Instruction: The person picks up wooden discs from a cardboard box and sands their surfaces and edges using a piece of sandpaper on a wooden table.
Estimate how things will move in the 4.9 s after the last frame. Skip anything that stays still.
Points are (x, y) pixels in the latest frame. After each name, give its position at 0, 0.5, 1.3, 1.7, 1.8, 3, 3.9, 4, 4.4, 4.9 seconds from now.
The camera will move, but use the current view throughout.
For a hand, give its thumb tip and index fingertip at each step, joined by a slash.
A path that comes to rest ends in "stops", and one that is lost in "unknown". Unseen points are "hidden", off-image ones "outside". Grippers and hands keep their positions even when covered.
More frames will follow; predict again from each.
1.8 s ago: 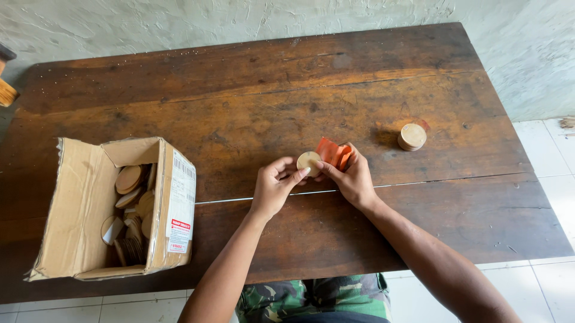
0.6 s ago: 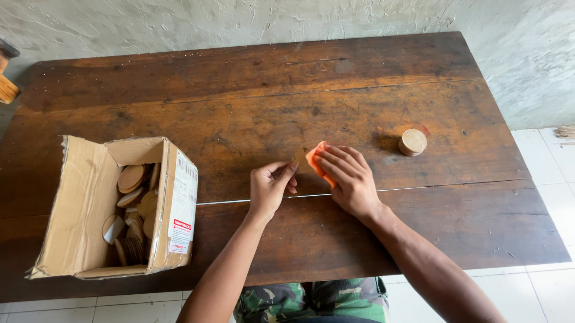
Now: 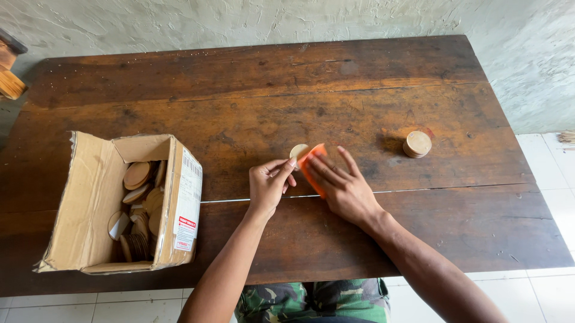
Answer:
orange sandpaper piece: (314, 170) (309, 179) (311, 177) (309, 182) (315, 172) (309, 184) (319, 172) (309, 185) (308, 185) (317, 173)
right hand: (320, 185)/(302, 170) (322, 190)/(303, 176) (316, 187)/(303, 177) (313, 190)/(301, 181) (316, 186)/(304, 175) (315, 191)/(301, 183) (322, 181)/(311, 170) (316, 190)/(305, 184) (315, 192)/(301, 185) (319, 187)/(309, 179)

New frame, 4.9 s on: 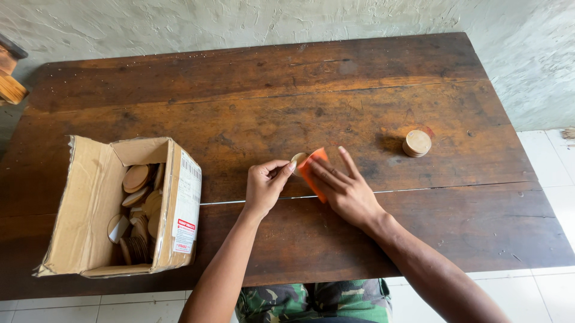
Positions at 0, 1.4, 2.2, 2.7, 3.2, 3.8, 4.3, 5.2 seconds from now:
round wooden disc: (301, 163) (301, 163) (297, 166) (298, 170) (296, 169) (296, 169) (296, 168) (295, 176)
orange sandpaper piece: (314, 173) (306, 185) (308, 182) (316, 176) (304, 190) (312, 179) (306, 189) (311, 178)
right hand: (317, 187)/(307, 180) (311, 195)/(300, 190) (312, 196)/(301, 190) (319, 184)/(308, 176) (311, 197)/(300, 193) (315, 188)/(306, 179) (308, 199)/(300, 192) (315, 191)/(304, 184)

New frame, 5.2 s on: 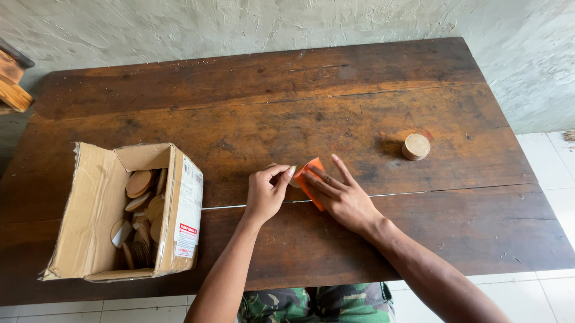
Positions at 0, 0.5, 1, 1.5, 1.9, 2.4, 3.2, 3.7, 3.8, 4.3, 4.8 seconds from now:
orange sandpaper piece: (311, 182) (308, 190) (306, 193) (308, 190) (306, 196) (306, 191) (311, 184) (305, 198) (307, 191) (311, 184) (304, 197)
left hand: (292, 169)/(296, 173) (293, 170)/(298, 176) (295, 173)/(296, 185) (295, 173)/(298, 182) (294, 173)/(298, 181) (292, 171)/(296, 181) (291, 171)/(296, 178) (289, 168)/(295, 172) stops
right hand: (315, 195)/(304, 188) (313, 197)/(305, 190) (312, 204)/(302, 200) (314, 200)/(304, 193) (313, 200)/(301, 196) (314, 202)/(300, 198) (315, 198)/(303, 190) (310, 205)/(300, 200) (311, 204)/(300, 199) (316, 195)/(305, 187) (309, 204)/(298, 199)

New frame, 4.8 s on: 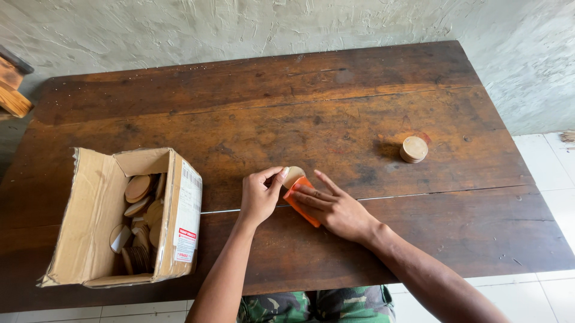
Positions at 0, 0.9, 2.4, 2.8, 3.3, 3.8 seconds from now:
round wooden disc: (294, 177) (293, 183) hidden (289, 189) (293, 179) (291, 177)
orange sandpaper piece: (302, 200) (310, 186) (301, 202) (306, 190) (305, 195) (306, 190)
left hand: (286, 170)/(290, 172) (288, 172)/(294, 174) (292, 176)/(295, 187) (292, 176)/(294, 184) (290, 174)/(295, 179) (286, 171)/(291, 174)
right hand: (308, 207)/(296, 202) (313, 195)/(303, 189) (307, 210)/(295, 206) (312, 203)/(300, 198) stops

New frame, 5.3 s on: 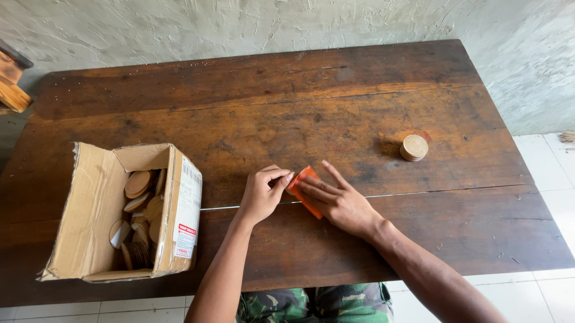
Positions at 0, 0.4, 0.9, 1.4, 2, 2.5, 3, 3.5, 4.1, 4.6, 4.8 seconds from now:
round wooden disc: (289, 188) (291, 186) (293, 182) (296, 173) stops

